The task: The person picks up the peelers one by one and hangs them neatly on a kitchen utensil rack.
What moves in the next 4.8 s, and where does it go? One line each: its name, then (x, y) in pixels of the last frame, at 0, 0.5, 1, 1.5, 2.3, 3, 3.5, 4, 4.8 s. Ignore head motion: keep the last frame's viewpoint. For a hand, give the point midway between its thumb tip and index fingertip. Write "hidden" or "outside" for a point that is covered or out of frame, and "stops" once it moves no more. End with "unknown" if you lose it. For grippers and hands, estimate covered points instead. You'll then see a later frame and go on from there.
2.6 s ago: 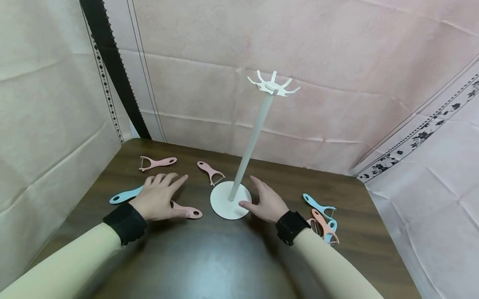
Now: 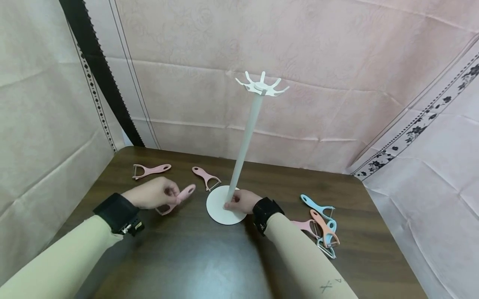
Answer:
pink peeler: (180, 198) (188, 149) (198, 123) (218, 105) (237, 81) (239, 84) (241, 85) (239, 89) (239, 95)
left hand: (177, 201) (186, 156) (198, 132) (217, 115) (234, 94) (236, 96) (237, 96) (234, 100) (233, 107)

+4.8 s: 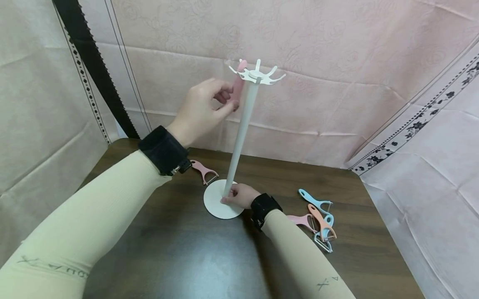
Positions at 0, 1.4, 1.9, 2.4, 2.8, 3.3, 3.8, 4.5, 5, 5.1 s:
pink peeler: (203, 169) (203, 169) (204, 170) (206, 171) (199, 164) (198, 162) (197, 161) (206, 128) (220, 107) (223, 101)
left hand: (233, 99) (199, 160) (197, 160) (199, 162) (194, 161) (196, 169) (194, 167) (205, 138) (217, 120) (220, 115)

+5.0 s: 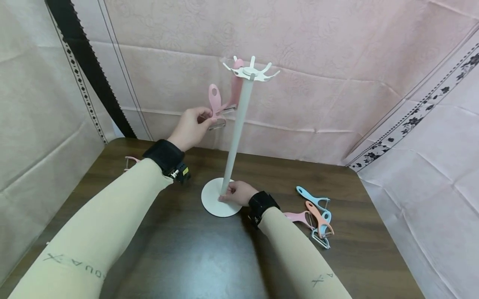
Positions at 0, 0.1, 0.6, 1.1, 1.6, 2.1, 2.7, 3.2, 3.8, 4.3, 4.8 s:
pink peeler: (216, 105) (219, 100) (231, 87) (239, 65) (245, 63) (247, 67) (247, 81) (246, 83) (249, 85) stops
pink peeler: (134, 159) (134, 159) (134, 159) (134, 159) (134, 159) (134, 159) (134, 159) (134, 159) (134, 159) (134, 159) (154, 160)
left hand: (213, 118) (216, 113) (228, 99) (232, 86) (235, 85) (234, 90) (234, 96) (233, 97) (216, 106) (171, 142) (155, 157)

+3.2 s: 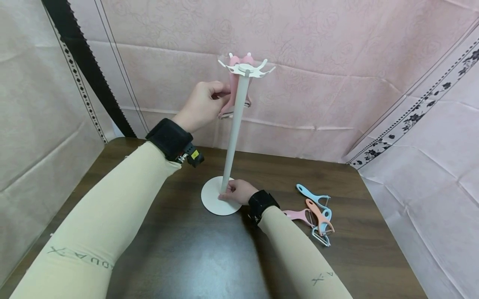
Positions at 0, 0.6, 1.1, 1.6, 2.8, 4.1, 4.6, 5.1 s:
pink peeler: (135, 160) (135, 160) (135, 160) (152, 160) (153, 161) (155, 162) (167, 147) (183, 126)
left hand: (231, 95) (215, 104) (170, 141) (154, 157) (142, 164) (145, 167) (157, 147) (178, 122)

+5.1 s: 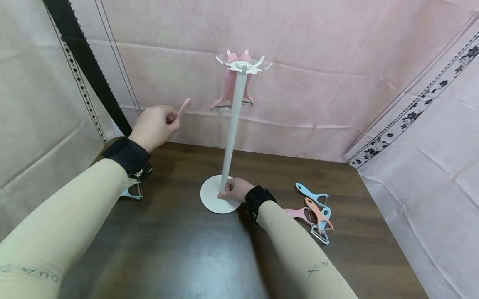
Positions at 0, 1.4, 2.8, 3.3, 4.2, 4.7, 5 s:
pink peeler: (178, 116) (202, 79) (215, 81) (215, 82) (213, 83) (213, 87) (213, 87)
left hand: (177, 120) (197, 89) (212, 93) (212, 94) (210, 95) (197, 106) (177, 133)

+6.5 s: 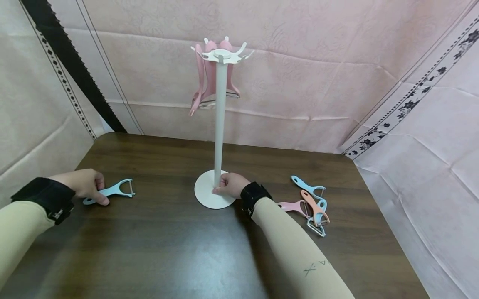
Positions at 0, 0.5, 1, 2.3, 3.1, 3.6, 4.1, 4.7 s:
blue peeler: (110, 191) (110, 191) (114, 186) (121, 135) (121, 131) (119, 128) (122, 118) (137, 95)
left hand: (103, 197) (102, 200) (107, 192) (117, 134) (117, 125) (119, 123) (130, 110) (152, 88)

